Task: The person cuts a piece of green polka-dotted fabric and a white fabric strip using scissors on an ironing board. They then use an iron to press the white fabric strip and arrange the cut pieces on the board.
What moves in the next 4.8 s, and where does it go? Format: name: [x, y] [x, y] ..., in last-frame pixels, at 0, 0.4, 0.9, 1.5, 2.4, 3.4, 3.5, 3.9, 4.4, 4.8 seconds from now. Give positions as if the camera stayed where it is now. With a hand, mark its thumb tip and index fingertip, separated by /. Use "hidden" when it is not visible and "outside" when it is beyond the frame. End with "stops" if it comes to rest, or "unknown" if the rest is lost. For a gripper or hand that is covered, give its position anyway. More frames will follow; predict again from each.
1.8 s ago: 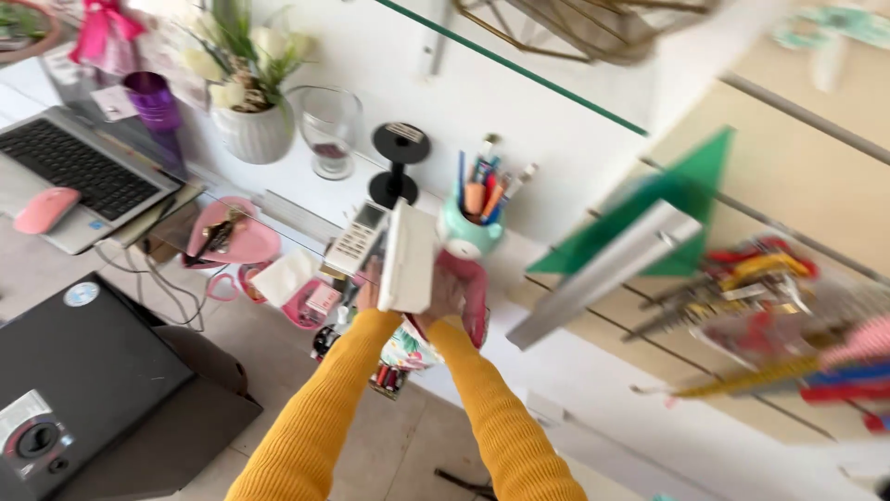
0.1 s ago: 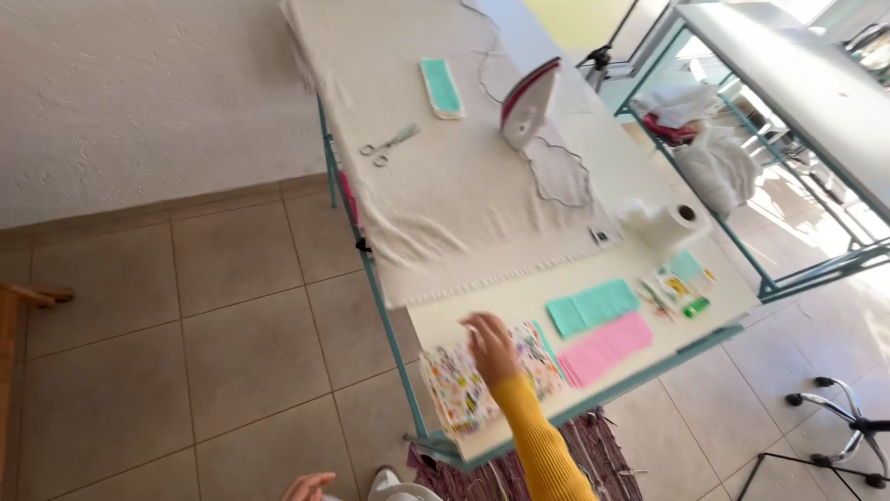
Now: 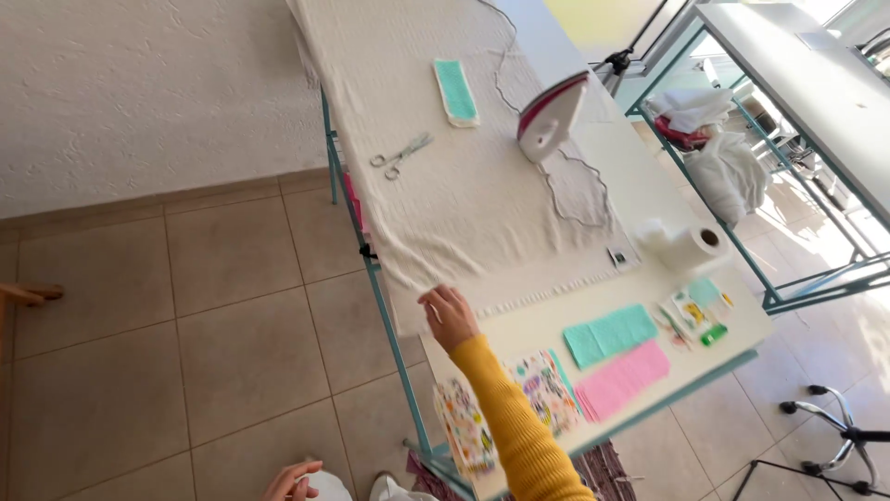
metal scissors: [400, 156] [400, 156] [209, 386] outside outside stops
white and magenta iron: [551, 117] [551, 117] [551, 117] [551, 117] [551, 117] [228, 172] [189, 173] [269, 331] [271, 355] [261, 352]
green polka-dot fabric strip: [455, 90] [455, 90] [147, 256] [322, 250] [247, 260] stops
white fabric strip: hidden hidden hidden hidden [57, 348] [187, 404] [188, 401] [201, 401] [190, 396] [166, 404]
left hand: [301, 475]/[314, 463] [221, 394]/[235, 385] [270, 386]/[247, 333] [47, 381]/[43, 355] [84, 351]/[71, 350] [153, 428]/[134, 420] [161, 419]/[129, 416] [241, 374]/[220, 361] [238, 352]/[240, 331] [129, 422]/[90, 416]
right hand: [430, 310]/[424, 305] [395, 361]/[398, 365] [234, 258]/[251, 245] [376, 229]/[385, 220] [65, 360]/[43, 321] [243, 191]/[251, 173] [203, 172]/[212, 155] [260, 340]/[283, 304] [268, 371]/[294, 334] [257, 361]/[287, 335]

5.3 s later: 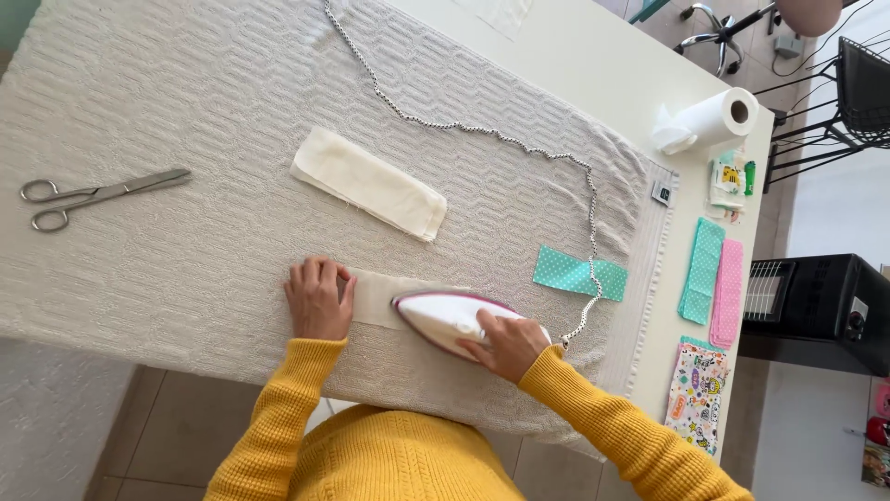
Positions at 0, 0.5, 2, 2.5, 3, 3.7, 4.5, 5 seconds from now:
white and magenta iron: [460, 323] [491, 336] [384, 303] [390, 286] [450, 312] [399, 301] [470, 330] [527, 300]
white fabric strip: [378, 299] [402, 307] hidden hidden [379, 296] [378, 296] [377, 297] [397, 299]
left hand: [356, 282]/[341, 276] [420, 288]/[417, 270] [250, 271]/[246, 258] [277, 271]/[252, 237] [318, 278]/[299, 259] [291, 274]/[285, 254] [345, 279]/[330, 262] [348, 276]/[338, 266]
right hand: [459, 346]/[486, 333] [488, 348]/[514, 341] [379, 316]/[406, 313] [380, 311]/[407, 302] [444, 315]/[467, 318] [392, 311]/[423, 311] [468, 334]/[485, 331] [524, 295]/[545, 294]

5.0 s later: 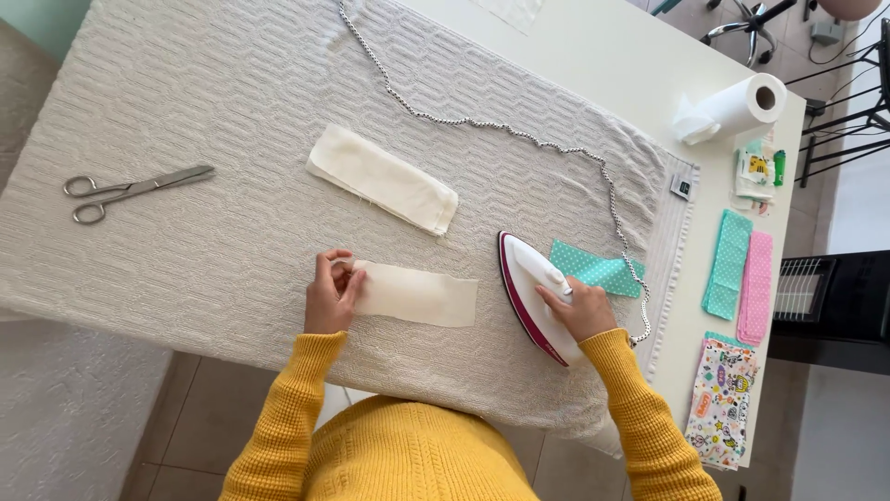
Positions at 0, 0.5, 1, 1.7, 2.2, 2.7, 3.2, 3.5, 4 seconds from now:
white and magenta iron: [542, 296] [533, 284] [531, 275] [536, 280] [536, 280] [536, 280] [507, 333] [497, 333] [458, 335]
white fabric strip: [409, 294] [322, 268] [307, 269] stops
white fabric strip: hidden hidden hidden [394, 176] [437, 276] [438, 314] [433, 308] [433, 304] [422, 283]
left hand: [362, 273]/[352, 262] [266, 225]/[252, 197] [326, 159]/[316, 162] [333, 153]/[324, 158] [384, 235]/[389, 235] [403, 275]/[389, 256] [400, 261]/[404, 252] [402, 265]/[407, 250] [397, 261]/[406, 245]
right hand: [538, 290]/[560, 290] [530, 276]/[553, 280] [477, 254]/[492, 247] [417, 230]/[424, 216] [455, 322]/[448, 293] [517, 328]/[534, 312] [505, 335]/[522, 324] [495, 334]/[518, 333] [454, 342]/[480, 338]

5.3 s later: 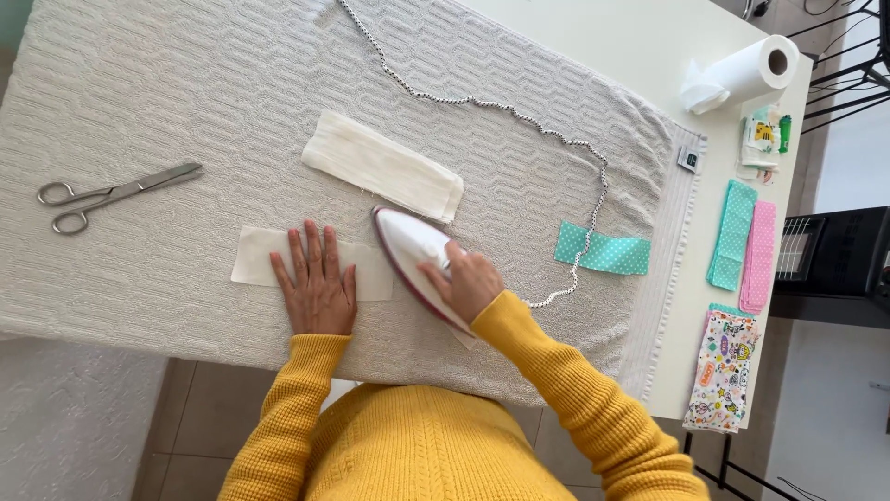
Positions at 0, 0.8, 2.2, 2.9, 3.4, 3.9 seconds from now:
white and magenta iron: [427, 267] [474, 332] [541, 306] stops
white fabric strip: hidden [418, 275] [326, 260] [327, 271] stops
left hand: [354, 265]/[326, 228] [409, 247]/[390, 221] [269, 222]/[246, 197] [306, 168]/[311, 158] [271, 160]/[264, 147] [262, 259]/[247, 268]
right hand: [421, 265]/[444, 269] [472, 335]/[491, 327] [371, 272]/[383, 261] [335, 187]/[338, 162] [315, 208]/[317, 185] [414, 244]/[417, 236]

